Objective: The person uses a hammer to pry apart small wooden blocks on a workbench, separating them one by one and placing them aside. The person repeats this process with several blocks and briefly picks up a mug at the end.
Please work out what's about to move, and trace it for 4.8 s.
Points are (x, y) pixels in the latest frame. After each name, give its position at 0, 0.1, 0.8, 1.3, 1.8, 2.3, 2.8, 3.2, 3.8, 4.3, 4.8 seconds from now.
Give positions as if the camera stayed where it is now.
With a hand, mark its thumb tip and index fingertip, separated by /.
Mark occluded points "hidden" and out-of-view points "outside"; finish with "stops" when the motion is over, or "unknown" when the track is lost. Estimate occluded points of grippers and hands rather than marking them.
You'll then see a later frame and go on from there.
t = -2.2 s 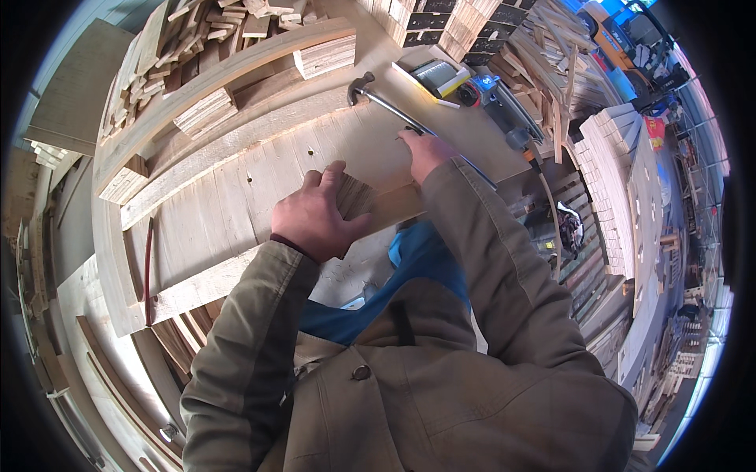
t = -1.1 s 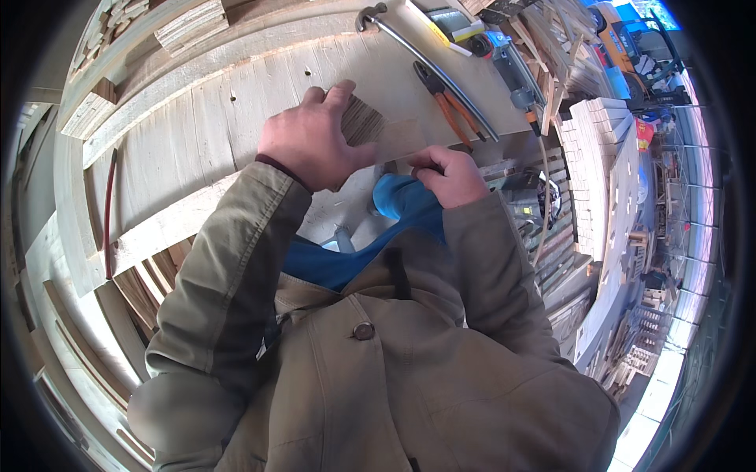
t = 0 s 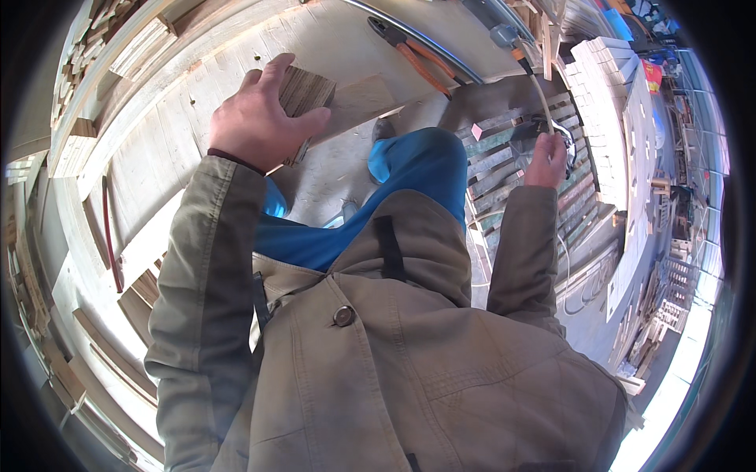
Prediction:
small plywood block with a black face: (304, 98) (304, 98) (303, 102) (295, 103) (291, 103) (283, 106) outside hidden hidden hidden hidden
left hand: (314, 115)/(286, 59) (312, 115)/(286, 59) (316, 120)/(285, 62) (311, 124)/(280, 64) (301, 122)/(275, 56) (290, 141)/(260, 71) (274, 55)/outside unknown
right hand: (541, 133)/(556, 134) (541, 140)/(557, 141) (423, 161)/(440, 144) (333, 230)/(329, 205) (392, 173)/(396, 150) (386, 164)/(390, 147) (400, 165)/(403, 152) (409, 167)/(410, 156) (416, 164)/(420, 153) stops

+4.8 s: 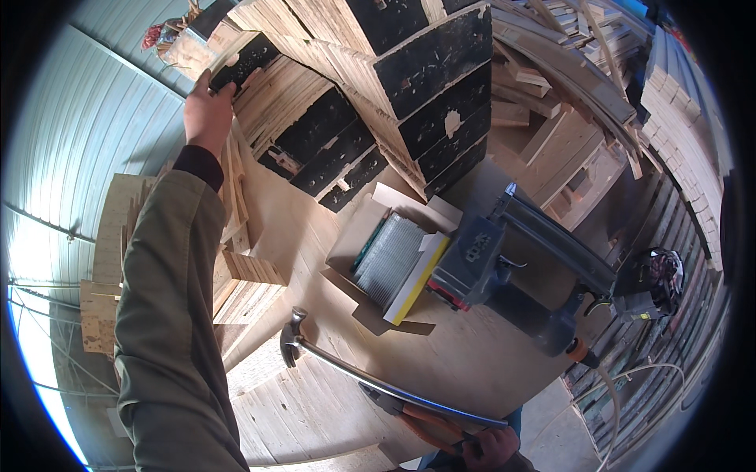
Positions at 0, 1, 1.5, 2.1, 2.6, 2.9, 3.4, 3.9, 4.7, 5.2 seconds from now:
left hand: (231, 84)/(209, 74) (155, 197)/(143, 167) (166, 422)/(153, 405) outside/(237, 467) outside/(254, 466) outside/(257, 462) outside/(254, 462) outside/(254, 460) outside/(254, 454) outside/(253, 452)
right hand: (467, 443)/(474, 437) (459, 439)/(464, 432) (454, 427)/(456, 421) (496, 410)/(499, 395) (537, 420)/(548, 403) (520, 406)/(521, 386) (493, 388)/(499, 377) (477, 370)/(480, 369) (435, 404)/(444, 380) outside/(339, 459)

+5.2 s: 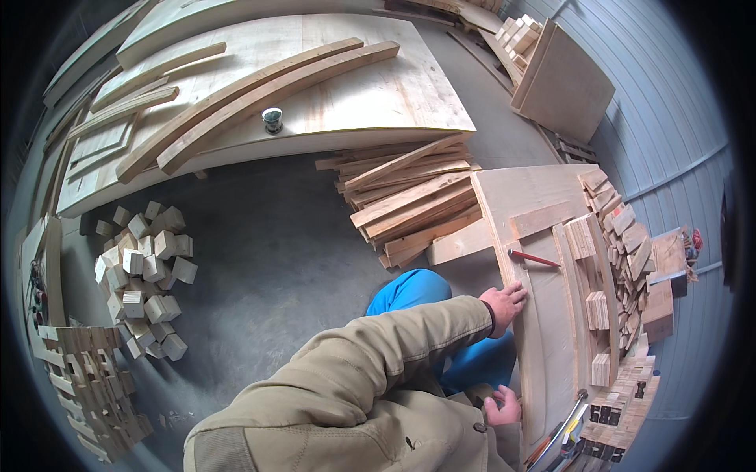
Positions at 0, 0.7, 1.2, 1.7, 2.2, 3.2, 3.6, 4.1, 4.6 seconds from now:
glass mug with a shiny metal lid: (273, 120) (273, 120) (273, 120) (273, 120) (269, 121) (282, 128) (323, 161) (416, 292) (437, 295)
left hand: (498, 323)/(521, 299) (284, 277)/(276, 275) (268, 242)/(238, 230) (279, 148)/(244, 144) (276, 127)/(252, 123) (294, 139)/(271, 128) (341, 181)/(315, 149) (421, 312)/(400, 265) (424, 324)/(414, 282)
right hand: (485, 400)/(501, 385) (436, 342)/(438, 323) (462, 328)/(470, 308) (461, 315)/(465, 294) (449, 284)/(457, 285) (456, 317)/(461, 304) (437, 287)/(447, 257) (409, 323)/(438, 259) (427, 315)/(454, 258)

